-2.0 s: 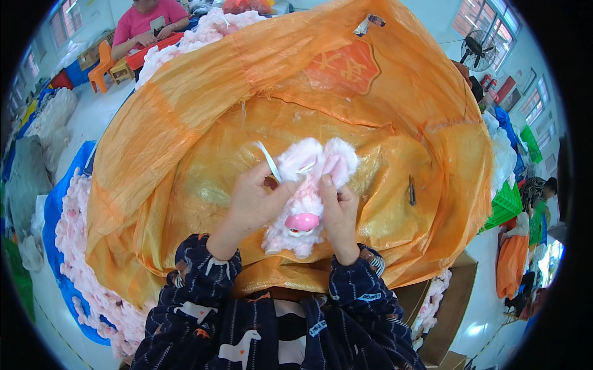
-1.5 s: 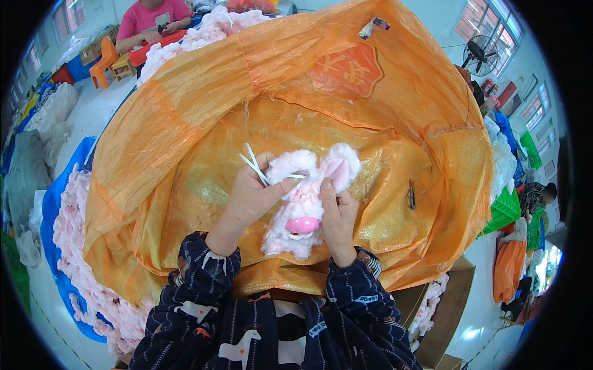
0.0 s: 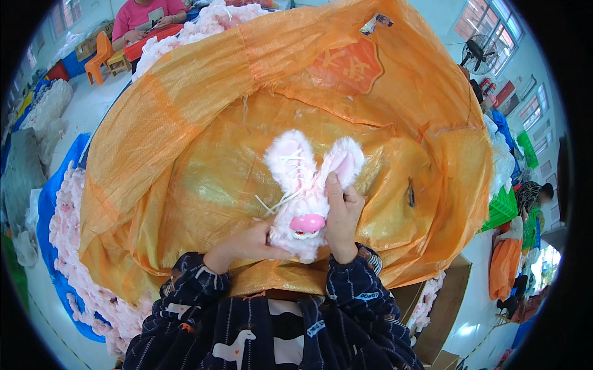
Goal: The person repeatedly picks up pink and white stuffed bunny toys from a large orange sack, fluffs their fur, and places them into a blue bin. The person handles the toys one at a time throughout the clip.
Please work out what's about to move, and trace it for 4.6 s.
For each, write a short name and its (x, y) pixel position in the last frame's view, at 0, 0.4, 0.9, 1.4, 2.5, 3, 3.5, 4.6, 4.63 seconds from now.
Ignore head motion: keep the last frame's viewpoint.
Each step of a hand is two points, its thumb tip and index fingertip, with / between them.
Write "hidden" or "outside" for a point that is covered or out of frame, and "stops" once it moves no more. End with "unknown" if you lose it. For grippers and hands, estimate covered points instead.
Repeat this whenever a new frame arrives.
pink plush bunny with ribbon-laced ear: (308, 202) (290, 178) (283, 171) (280, 177) (267, 166) (268, 166) (276, 168) hidden hidden
large orange woven sack: (278, 146) (278, 146) (278, 146) (278, 146) (278, 146) (278, 146) (278, 146) (283, 161) (279, 163)
left hand: (292, 247)/(298, 219) (285, 225)/(286, 202) (282, 212)/(284, 190) (288, 218)/(285, 193) (277, 205)/(281, 189) (281, 201)/(280, 183) (285, 208)/(283, 194) (128, 190)/(98, 162) (128, 195)/(99, 168)
right hand: (332, 179)/(326, 198) (325, 191)/(321, 182) (314, 206)/(306, 203) (302, 219)/(308, 215) (299, 236)/(288, 219) (294, 221)/(308, 216) (272, 236)/(282, 230) (408, 188)/(410, 182) (409, 188)/(410, 183)

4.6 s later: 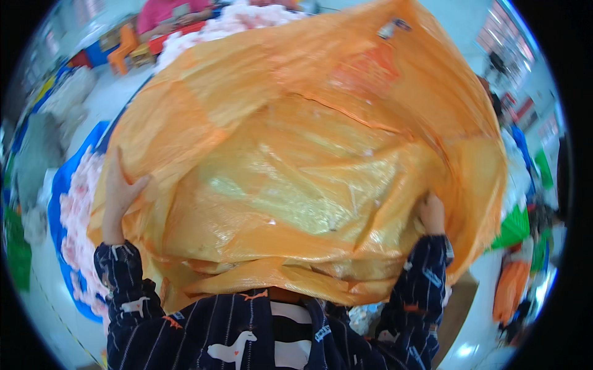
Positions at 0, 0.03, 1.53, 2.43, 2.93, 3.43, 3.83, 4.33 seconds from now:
large orange woven sack: (296, 162) (293, 164) (230, 187) (209, 223) (127, 168) (85, 298) (74, 335) (84, 346)
small dark thread snips: (427, 196) (426, 196) (430, 236) (265, 182) (307, 237) (221, 243) (233, 242) (255, 252)
left hand: (141, 178)/(115, 149) (142, 183)/(115, 155) (132, 184)/(136, 170) (273, 207)/(269, 192) (82, 250)/(68, 227) unknown
right hand: (422, 200)/(425, 193) (423, 199)/(424, 194) (418, 227)/(421, 234) (253, 194)/(265, 189) (277, 226)/(269, 225) (217, 236)/(217, 232) (228, 238)/(230, 236) (251, 247)/(252, 243)

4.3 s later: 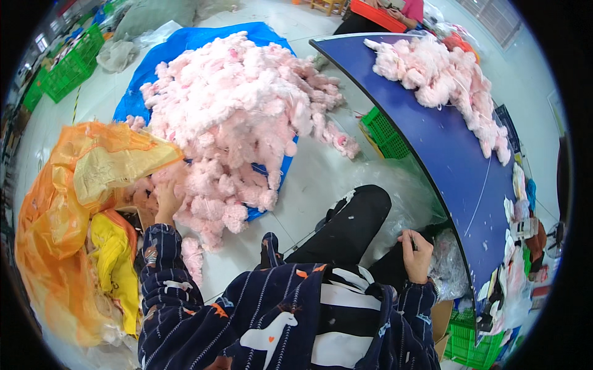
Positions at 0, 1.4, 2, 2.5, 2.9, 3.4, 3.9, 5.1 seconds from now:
large orange woven sack: (74, 199) (74, 199) (74, 199) (74, 199) (74, 199) (74, 199) (74, 199) (54, 248)
small dark thread snips: (412, 242) (484, 243) (484, 240) hidden hidden hidden hidden hidden
pink plush bunny: hidden (320, 179) (320, 179) (326, 178) (302, 118) hidden hidden hidden
left hand: (183, 193)/(174, 177) (260, 204)/(256, 198) (311, 197)/(306, 186) (323, 194)/(320, 195) (286, 131)/(280, 127) (208, 236)/(212, 238) (205, 231)/(199, 232) (52, 224)/(52, 228)
right hand: (406, 235)/(406, 233) (482, 238)/(483, 238) (482, 239)/(487, 238) (484, 228)/(487, 230) (482, 234)/(485, 234) (486, 223)/(489, 221) (436, 188)/(437, 181) (365, 183)/(364, 178)

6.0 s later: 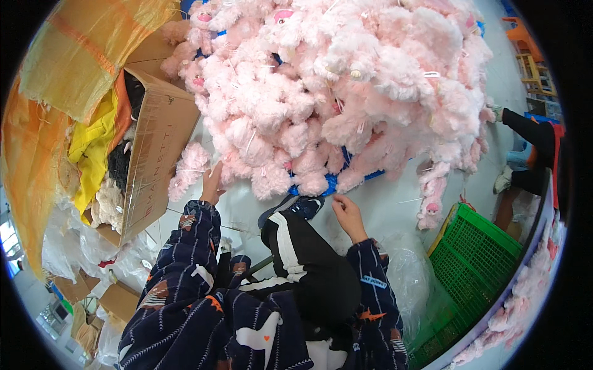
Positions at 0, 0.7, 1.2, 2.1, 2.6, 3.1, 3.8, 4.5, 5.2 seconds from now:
blue woven tarp: (338, 83) (336, 98) (339, 64) (375, 75) (374, 67) (341, 57) (334, 55) (341, 52) (346, 57)
pink plush bunny: (188, 171) (188, 171) (188, 171) (188, 171) (188, 171) (188, 171) (208, 154) (229, 161) hidden
left hand: (220, 164)/(218, 167) (236, 146)/(251, 138) (269, 152)/(279, 151) (262, 153)/(279, 152) (329, 204)/(322, 217) (362, 222)/(366, 213) (222, 168)/(215, 160) (260, 161)/(266, 158) (223, 84)/(217, 81)
right hand: (333, 205)/(336, 197) (332, 195)/(331, 192) (338, 195)/(337, 191) (362, 193)/(370, 196) (396, 226)/(403, 235) (310, 171)/(321, 163) (387, 162)/(386, 171) (374, 167)/(376, 162) (409, 168)/(409, 172)

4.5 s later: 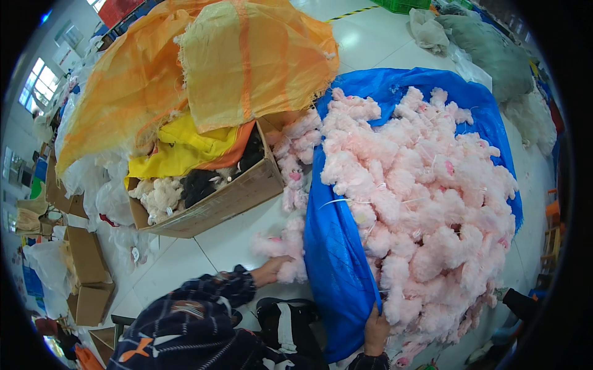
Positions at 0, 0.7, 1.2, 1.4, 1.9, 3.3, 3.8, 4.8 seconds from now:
blue woven tarp: (398, 208) (399, 214) (397, 206) (395, 201) (394, 197) (392, 204) (392, 203) (408, 200)
pink plush bunny: (293, 180) (292, 175) (298, 165) (308, 119) hidden hidden hidden hidden
pink plush bunny: hidden hidden (285, 129) (285, 129) (285, 129) (297, 132) (298, 134) hidden
left hand: (294, 260)/(299, 260) (306, 191)/(302, 184) (307, 172)/(308, 170) (322, 125)/(322, 123) (307, 143)/(289, 141) (309, 156)/(312, 144) (306, 153)/(309, 147) (337, 234)/(348, 216)
right hand: (376, 306)/(379, 303) (401, 316)/(400, 318) (405, 299)/(402, 305) (401, 299)/(398, 304) (401, 298)/(398, 305) (399, 297)/(397, 306) (396, 296)/(396, 299) (316, 316)/(324, 311)

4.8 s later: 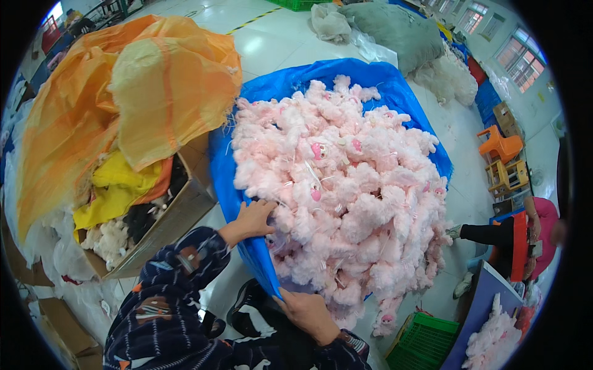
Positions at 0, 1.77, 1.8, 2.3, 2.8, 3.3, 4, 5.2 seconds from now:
blue woven tarp: (320, 180) (332, 191) (332, 191) (337, 212) (325, 195) (317, 183) (343, 183) (319, 179)
left hand: (269, 228)/(273, 209) (232, 168)/(237, 175) (231, 168)/(238, 173) (260, 183)/(244, 193) (224, 179)/(218, 162) (219, 163)/(201, 155) (350, 266)/(354, 266) (279, 172)/(276, 161)
right hand: (277, 300)/(282, 294) (272, 325)/(278, 319) (272, 324)/(278, 319) (280, 317)/(286, 316) (251, 322)/(259, 319) (261, 325)/(266, 320) (271, 321)/(279, 324) (298, 233)/(301, 239)

